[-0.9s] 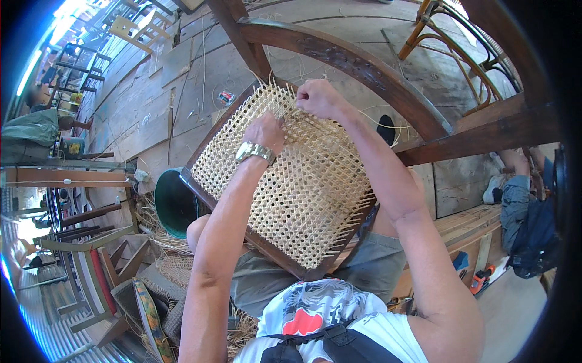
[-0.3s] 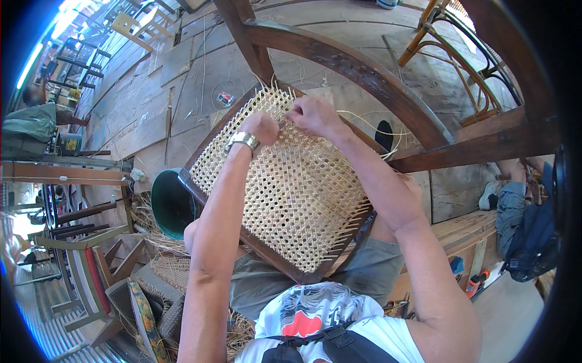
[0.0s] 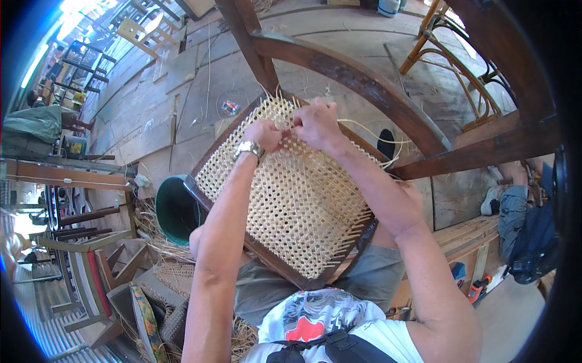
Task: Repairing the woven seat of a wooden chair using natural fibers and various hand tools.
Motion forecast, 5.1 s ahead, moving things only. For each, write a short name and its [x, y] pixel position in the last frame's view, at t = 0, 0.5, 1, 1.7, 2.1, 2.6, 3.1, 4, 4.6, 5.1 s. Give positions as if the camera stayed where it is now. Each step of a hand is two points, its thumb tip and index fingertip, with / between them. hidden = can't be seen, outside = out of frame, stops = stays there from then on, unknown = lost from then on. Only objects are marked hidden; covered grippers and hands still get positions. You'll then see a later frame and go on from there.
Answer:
thin cane strand: [290, 129] [250, 138] [255, 137] [251, 135] [220, 148] [265, 133] [277, 131] [282, 126] [295, 126] [292, 126]
small metal weaving tool: [282, 132] [171, 154] [231, 140] [231, 136] [206, 140] [180, 145] [201, 137] [239, 137] [270, 138] [277, 135]
left hand: [290, 133]/[275, 144] [179, 150]/[171, 163] [235, 139]/[231, 135] [232, 138]/[227, 137] [196, 148]/[194, 155] [196, 142]/[196, 148] [207, 140]/[205, 145] [192, 132]/[202, 140] [262, 139]/[261, 139] [271, 139]/[268, 144]
right hand: [297, 129]/[299, 127] [328, 113]/[333, 101] [267, 136]/[268, 131] [260, 136]/[260, 136] [234, 142]/[238, 141] [336, 111]/[348, 117] [354, 113]/[364, 118] [283, 109]/[287, 114] [302, 111]/[304, 112] [295, 115]/[296, 115]

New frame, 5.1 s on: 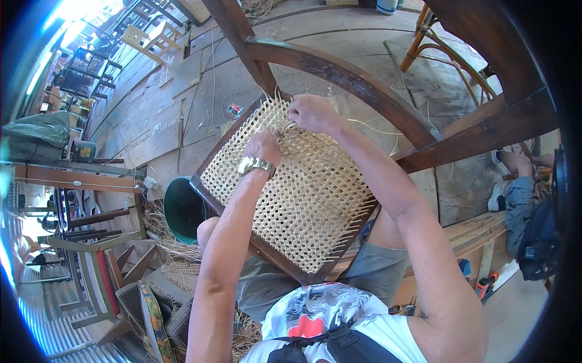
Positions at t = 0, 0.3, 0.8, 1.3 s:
thin cane strand: [290, 126] [287, 129] [262, 132] [233, 141]
left hand: [271, 140]/[268, 144] [270, 144]/[267, 149] [236, 136]/[226, 141] [179, 136]/[180, 150]
right hand: [292, 116]/[294, 115] [289, 121]/[291, 120] [293, 128]/[292, 129] [259, 139]/[252, 131]

